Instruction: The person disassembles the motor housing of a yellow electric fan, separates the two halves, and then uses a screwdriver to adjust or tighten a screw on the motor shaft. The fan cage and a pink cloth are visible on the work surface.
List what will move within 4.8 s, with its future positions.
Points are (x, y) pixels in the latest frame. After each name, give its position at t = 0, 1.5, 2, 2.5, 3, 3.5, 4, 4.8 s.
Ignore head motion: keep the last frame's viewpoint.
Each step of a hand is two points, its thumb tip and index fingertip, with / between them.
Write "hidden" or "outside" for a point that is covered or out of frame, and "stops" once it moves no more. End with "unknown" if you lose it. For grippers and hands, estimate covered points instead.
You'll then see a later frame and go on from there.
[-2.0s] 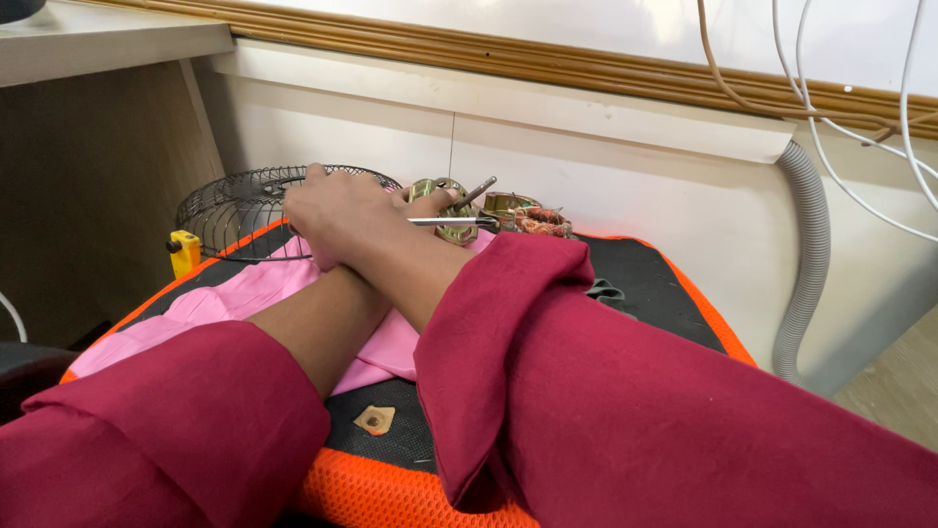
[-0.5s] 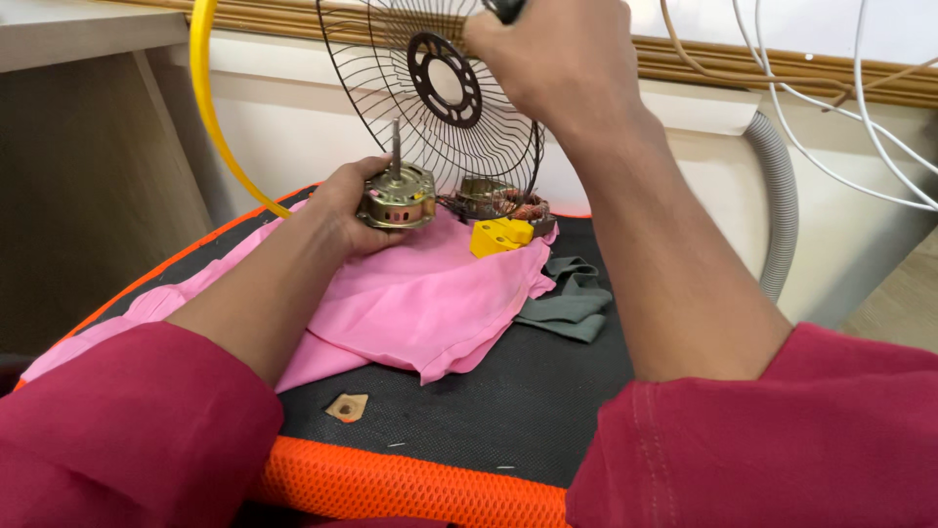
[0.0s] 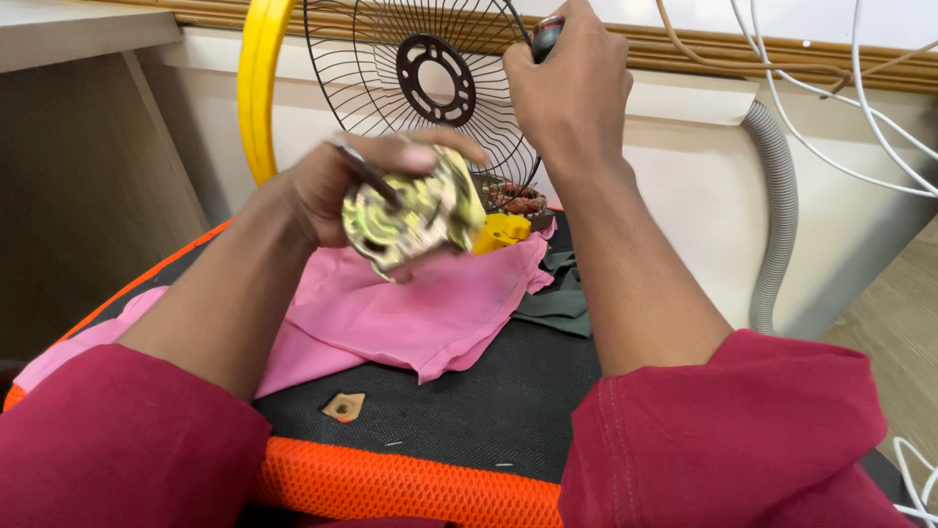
brass fan motor with shaft: (410, 208) hidden hidden hidden (380, 177) (243, 165) (173, 150) (270, 107)
black wire fan cage with yellow band: (415, 91) (219, 183) (212, 193) (232, 181) (348, 153) (349, 140) (375, 143) (375, 193)
red and black screwdriver: (547, 38) (387, 163) (437, 207) (477, 242) (509, 230) (509, 245) (533, 251) (537, 262)
right hand: (523, 49)/(552, 44) (335, 162)/(373, 170) (356, 146)/(417, 212) (398, 153)/(424, 176) (487, 98)/(474, 117) (496, 132)/(490, 140) (512, 146)/(508, 156) (471, 168)/(483, 212)

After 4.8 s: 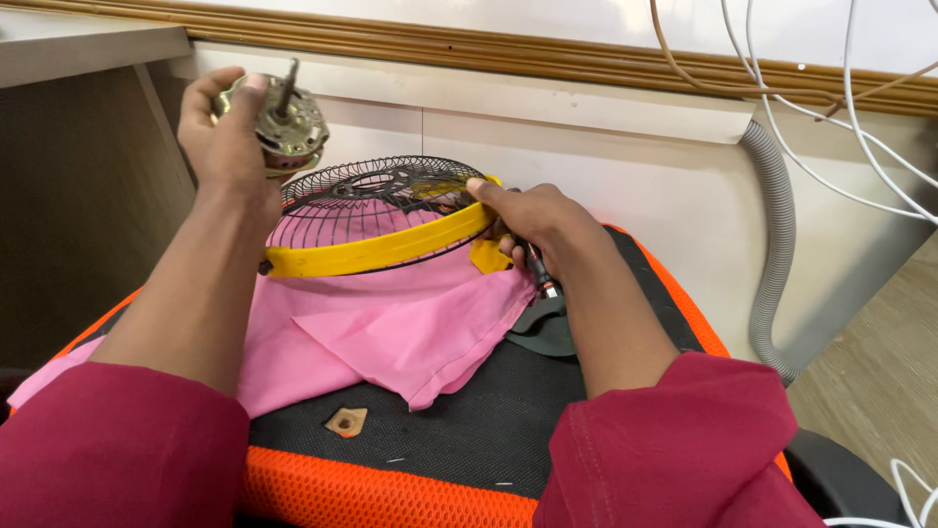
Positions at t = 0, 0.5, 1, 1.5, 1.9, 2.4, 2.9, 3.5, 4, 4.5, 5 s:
brass fan motor with shaft: (278, 126) (323, 159) (323, 161) (336, 162) (334, 168) (346, 164) (327, 155) (334, 165) (348, 162) (340, 163) (340, 165)
black wire fan cage with yellow band: (381, 214) (362, 227) (372, 239) stops
red and black screwdriver: (541, 279) (535, 270) (477, 190) (497, 158) (516, 129) (544, 84) (486, 177) (514, 147) (466, 161) (467, 170) (464, 169)
left hand: (254, 82)/(233, 72) (325, 118)/(305, 107) (331, 131)/(313, 118) (343, 125)/(324, 112) (347, 135)/(332, 122) (352, 131)/(337, 115) (305, 112)/(300, 114) (337, 128)/(318, 116) (371, 157)/(346, 137) (361, 152)/(332, 133) (363, 153)/(336, 134)
right hand: (475, 185)/(487, 228) (454, 198)/(483, 238) (482, 214)/(475, 194) (497, 207)/(512, 191) (524, 205)/(536, 194) (523, 88)/(555, 83) (514, 113)/(555, 83) (532, 122)/(598, 92) (510, 160)/(549, 169) (507, 167)/(542, 172) (505, 167)/(538, 173)

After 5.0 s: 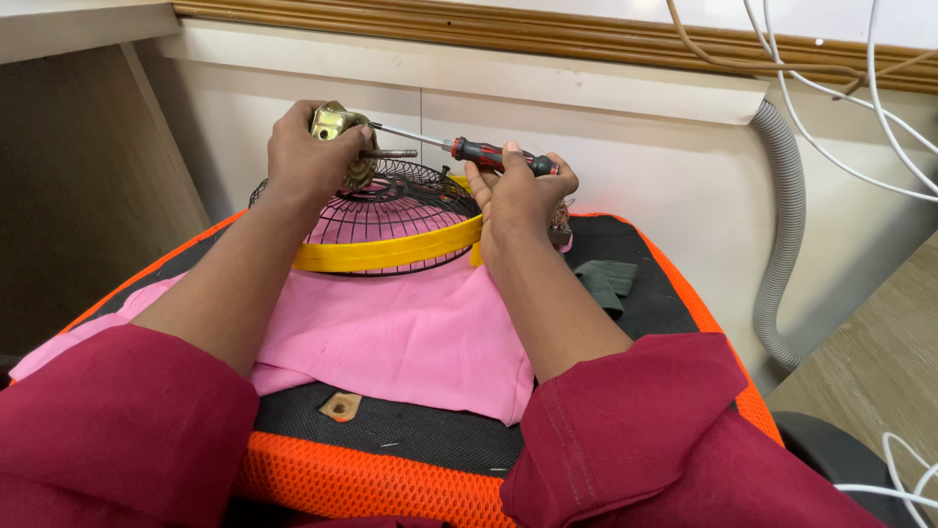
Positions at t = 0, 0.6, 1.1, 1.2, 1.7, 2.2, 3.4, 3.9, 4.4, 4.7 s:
right hand: (511, 148)/(545, 154) (512, 150)/(546, 156) (512, 151)/(545, 157) (512, 151)/(545, 157) (541, 132)/(529, 140) (533, 118)/(528, 139) (521, 133)/(526, 132) (527, 125)/(520, 146) (528, 120)/(524, 139) (536, 132)/(532, 152)

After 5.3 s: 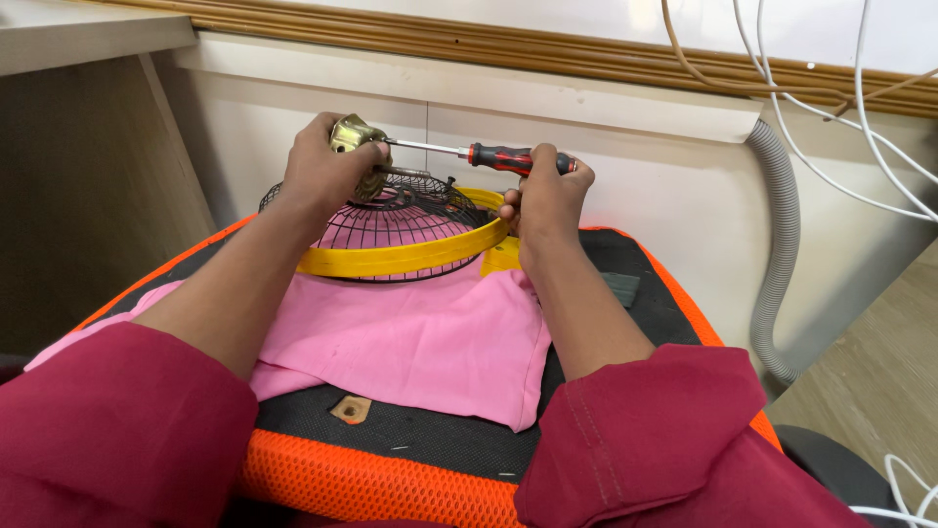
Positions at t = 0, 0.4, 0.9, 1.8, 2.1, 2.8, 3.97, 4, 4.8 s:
red and black screwdriver: (484, 155) (474, 149) stops
left hand: (382, 152)/(361, 133) (376, 144)/(353, 124) stops
right hand: (539, 145)/(550, 158) (530, 137)/(546, 143) (532, 134)/(542, 154) (524, 135)/(532, 152) (535, 127)/(531, 153) (519, 135)/(533, 153) (535, 135)/(538, 152) (537, 131)/(537, 152) (528, 143)/(536, 155)

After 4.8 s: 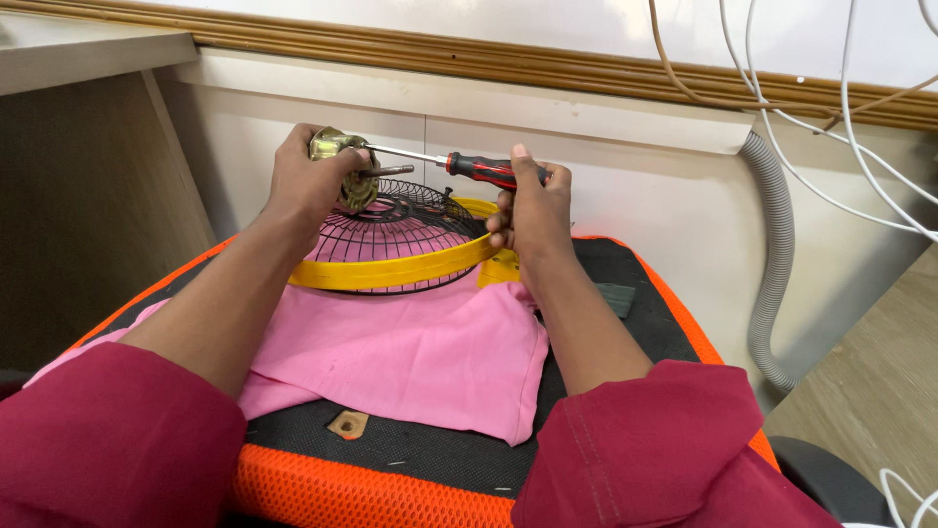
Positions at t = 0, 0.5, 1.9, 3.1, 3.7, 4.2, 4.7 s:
red and black screwdriver: (462, 164) (458, 165) (468, 182) (463, 181) (464, 168) (463, 153) (461, 159)
right hand: (519, 158)/(527, 170) (523, 149)/(517, 171) (509, 183)/(510, 182) (519, 155)/(510, 180) (504, 157)/(527, 157) (516, 131)/(526, 152) (517, 146)/(522, 160)

